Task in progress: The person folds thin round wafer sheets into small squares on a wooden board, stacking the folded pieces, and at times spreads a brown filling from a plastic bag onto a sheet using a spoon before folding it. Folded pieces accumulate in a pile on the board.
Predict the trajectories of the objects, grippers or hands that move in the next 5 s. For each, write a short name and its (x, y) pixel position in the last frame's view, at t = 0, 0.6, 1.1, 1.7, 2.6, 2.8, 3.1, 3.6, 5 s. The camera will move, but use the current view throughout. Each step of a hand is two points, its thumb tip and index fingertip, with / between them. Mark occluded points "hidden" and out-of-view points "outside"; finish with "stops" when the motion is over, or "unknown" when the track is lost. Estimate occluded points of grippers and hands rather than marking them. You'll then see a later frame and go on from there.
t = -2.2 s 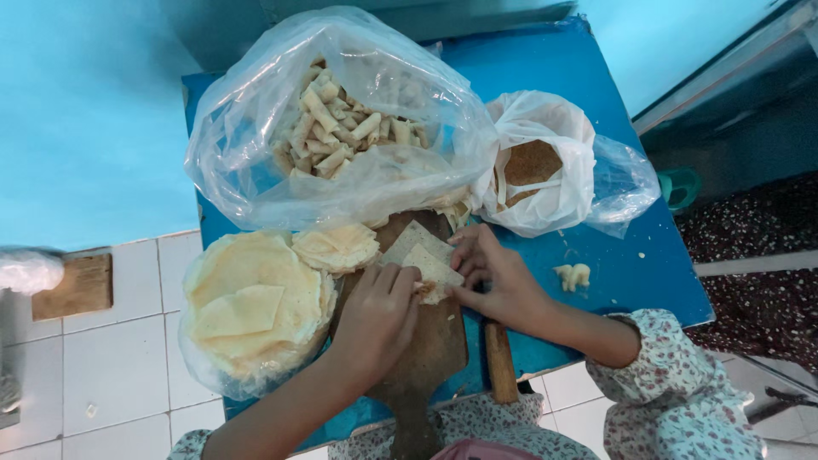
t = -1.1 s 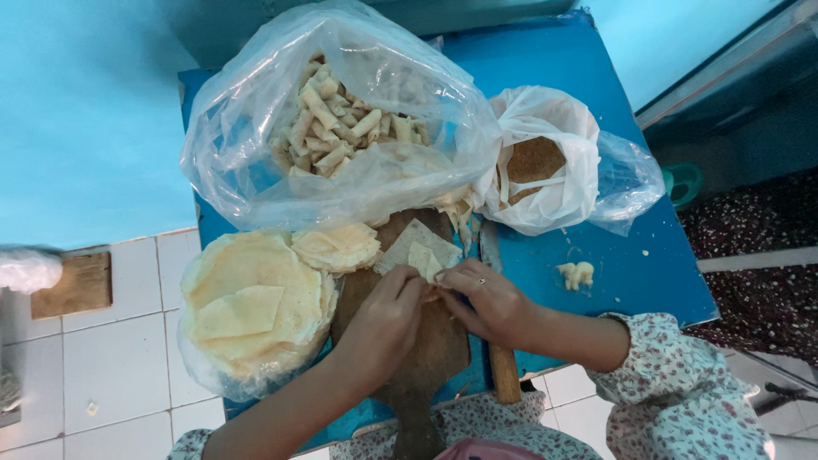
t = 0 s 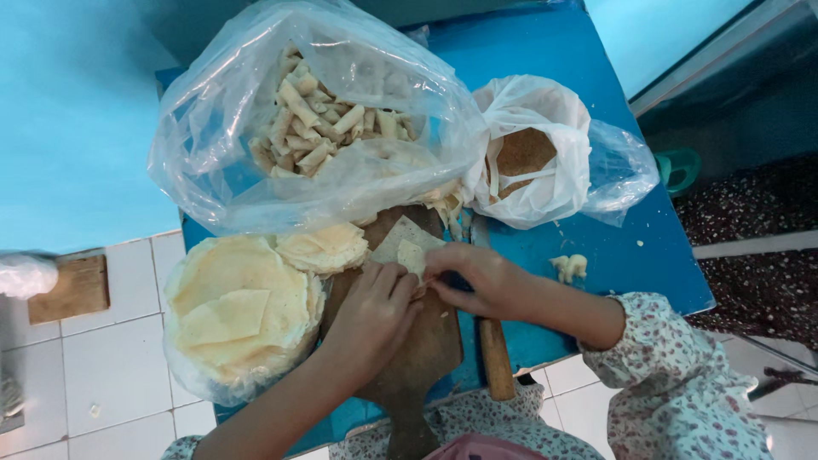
pale wafer sheet: (414, 266) (409, 263) (407, 257) (402, 252) (402, 250) (400, 255) (399, 256) (404, 278) (392, 266)
left hand: (416, 311)/(414, 287) (410, 311)/(410, 286) (395, 277)/(402, 260) (397, 287)/(399, 268) (384, 274)/(393, 258) (389, 272)/(396, 251) (391, 277)/(392, 257) (400, 304)/(402, 278) (378, 268)/(376, 227)
right hand: (433, 288)/(429, 269) (428, 284)/(422, 258) (429, 266)/(407, 227) (419, 276)/(410, 256) (420, 254)/(406, 230) (416, 269)/(404, 236) (411, 265)/(400, 244) (430, 297)/(411, 276) (420, 269)/(395, 247)

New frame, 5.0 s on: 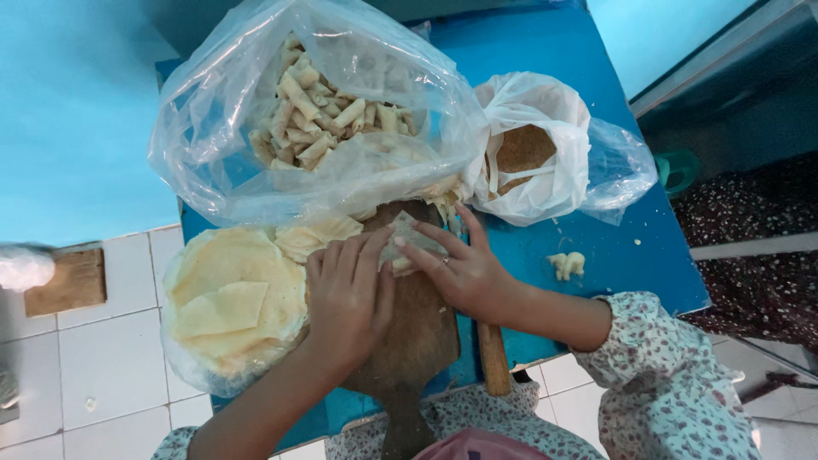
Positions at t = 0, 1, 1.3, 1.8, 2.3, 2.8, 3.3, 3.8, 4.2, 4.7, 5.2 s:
pale wafer sheet: (409, 235) (409, 235) (409, 235) (409, 235) (409, 235) (409, 235) (409, 235) (409, 235) (409, 235) (426, 250) (411, 249)
small white plastic spoon: (492, 167) (492, 167) (509, 164) (544, 140) (546, 148) (549, 158) (463, 231) (441, 255) (478, 223) (498, 167) (498, 167)
left hand: (387, 267)/(385, 228) (357, 194)/(365, 160) (433, 289)/(430, 262) (419, 291)/(396, 255) (395, 288)/(387, 263) (405, 287)/(409, 263) (398, 270)/(396, 247) (400, 264)/(396, 241) (410, 265)/(406, 244) (414, 283)/(415, 271) (387, 296)/(397, 276)
right hand: (427, 269)/(403, 247) (526, 214)/(547, 165) (530, 194)/(545, 143) (590, 155)/(604, 118) (575, 166)/(590, 127) (607, 153)/(638, 108) (507, 222)/(519, 180) (495, 283)/(487, 270) (527, 244)/(539, 239) (464, 257)/(475, 220) (424, 267)/(435, 231)

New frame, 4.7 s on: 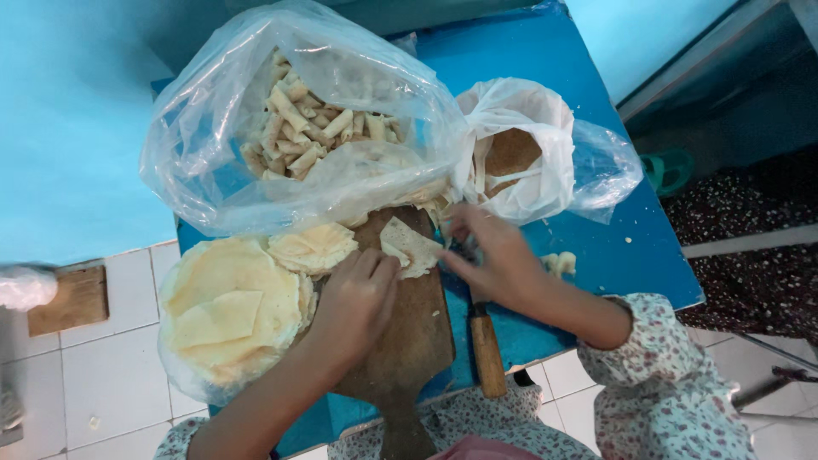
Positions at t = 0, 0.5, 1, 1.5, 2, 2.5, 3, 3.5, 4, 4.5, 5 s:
pale wafer sheet: (409, 249) (390, 250) (385, 245) (388, 246) (388, 248) (388, 245) (387, 243) (394, 241) (395, 240) (396, 241) (371, 244)
left hand: (394, 280)/(395, 268) (368, 293)/(378, 273) (367, 291)/(377, 268) (368, 295)/(377, 268) (368, 295)/(379, 278) (369, 279)/(378, 264) (374, 288)/(381, 266) (378, 280)/(390, 259) (384, 277)/(391, 254) (380, 273)/(387, 250) (348, 254)/(346, 227)
right hand: (441, 253)/(450, 216) (403, 264)/(412, 228) (391, 280)/(394, 249) (404, 280)/(394, 260) (401, 279)/(398, 262) (400, 273)/(389, 250) (399, 273)/(391, 253) (409, 258)/(407, 217) (409, 266)/(400, 241) (422, 284)/(404, 260) (404, 265)/(374, 231)

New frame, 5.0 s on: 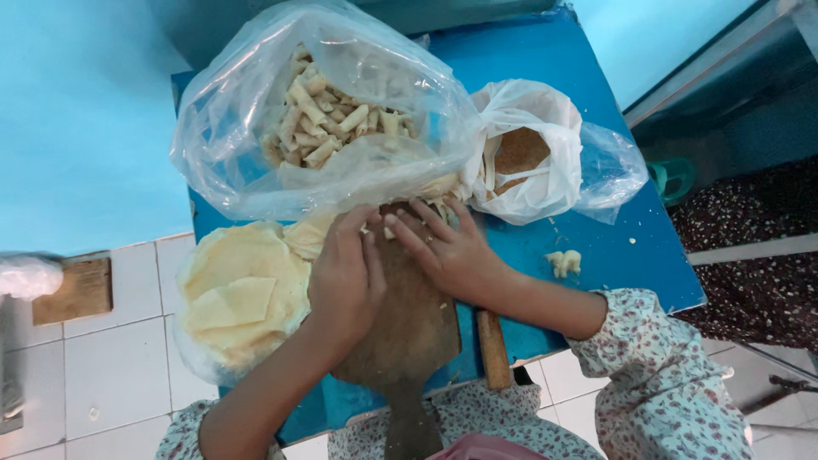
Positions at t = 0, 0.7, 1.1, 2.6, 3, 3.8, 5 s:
pale wafer sheet: (387, 233) (438, 285) (431, 287) hidden hidden hidden hidden
wedge-shaped wafer sheet: (233, 303) (233, 303) (233, 303) (423, 293) (413, 258) (410, 252) (414, 243)
left hand: (369, 238)/(369, 211) (415, 303)/(438, 276) (414, 297)/(430, 262) (409, 294)/(400, 278) (398, 284)/(391, 253) (329, 254)/(334, 238) (441, 336)/(433, 294)
right hand: (418, 253)/(393, 218) (439, 277)/(425, 208) (458, 284)/(433, 208) (449, 333)/(433, 242) (428, 253)/(429, 201) (432, 252)/(427, 215) (453, 317)/(430, 253)

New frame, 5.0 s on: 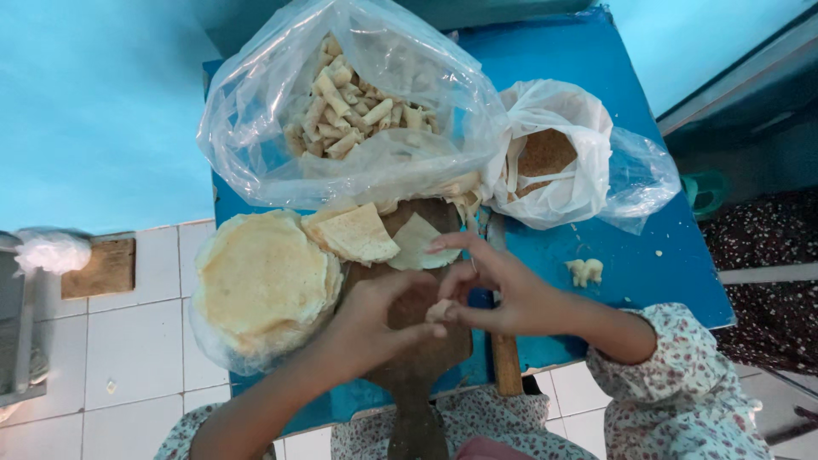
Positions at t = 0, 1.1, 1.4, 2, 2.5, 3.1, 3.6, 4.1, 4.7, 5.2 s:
small pale wafer piece: (440, 310) (420, 258) stops
speckled wafer piece: (357, 231) (357, 231) (354, 224) (363, 230) (373, 248) (342, 246) (436, 281) (428, 279) (420, 278) (420, 278)
small stack of wafer wedges: (359, 238) (359, 238) (363, 231) (371, 238) (394, 272) (382, 353) (395, 346) (395, 346) (395, 346) (375, 347)
left hand: (440, 332)/(435, 290) (408, 271)/(404, 244) (380, 264)/(378, 235) (369, 261)/(370, 251) (342, 234)/(341, 234) (304, 231)/(313, 229) (411, 276)/(405, 244) (407, 288)/(402, 241) (386, 266)/(381, 238) (372, 268)/(368, 242)
right hand: (453, 314)/(434, 248) (441, 265)/(437, 221) (441, 264)/(445, 213) (448, 259)/(449, 212) (436, 277)/(437, 227) (412, 344)/(398, 290) (450, 280)/(444, 228) (435, 279)/(438, 224) (421, 353)/(407, 320) (411, 362)/(392, 327)

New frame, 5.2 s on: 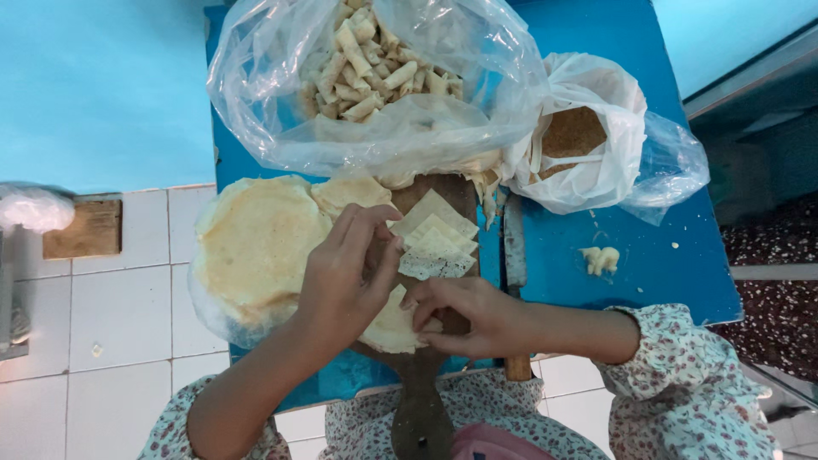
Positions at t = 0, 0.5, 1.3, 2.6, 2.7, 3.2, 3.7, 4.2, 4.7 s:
small stack of wafer wedges: (395, 325) (417, 323) (417, 323) (417, 323) (417, 323) (417, 323) (417, 323) (384, 335) (399, 361)
thin wafer wedge: hidden (416, 275) (445, 273) (452, 248) hidden hidden hidden hidden hidden
thin wafer wedge: hidden hidden (430, 314) (447, 287) (451, 271) (442, 263) (436, 268) (436, 268) hidden
thin wafer wedge: hidden hidden hidden hidden (410, 322) (410, 322) (410, 322) (388, 328) (416, 321)
left hand: (396, 241)/(394, 214) (419, 272)/(410, 248) (414, 309)/(406, 288) (447, 294)/(440, 282) (431, 279)/(427, 264) (424, 284)/(420, 263) (406, 247)/(400, 229) (390, 257)/(386, 240) (424, 333)/(415, 305)
right hand: (427, 341)/(409, 305) (435, 303)/(428, 266) (478, 256)/(471, 216) (462, 315)/(457, 230) (460, 301)/(457, 225) (462, 279)/(460, 219) (442, 312)/(443, 277) (411, 350)/(401, 311) (440, 306)/(451, 267)

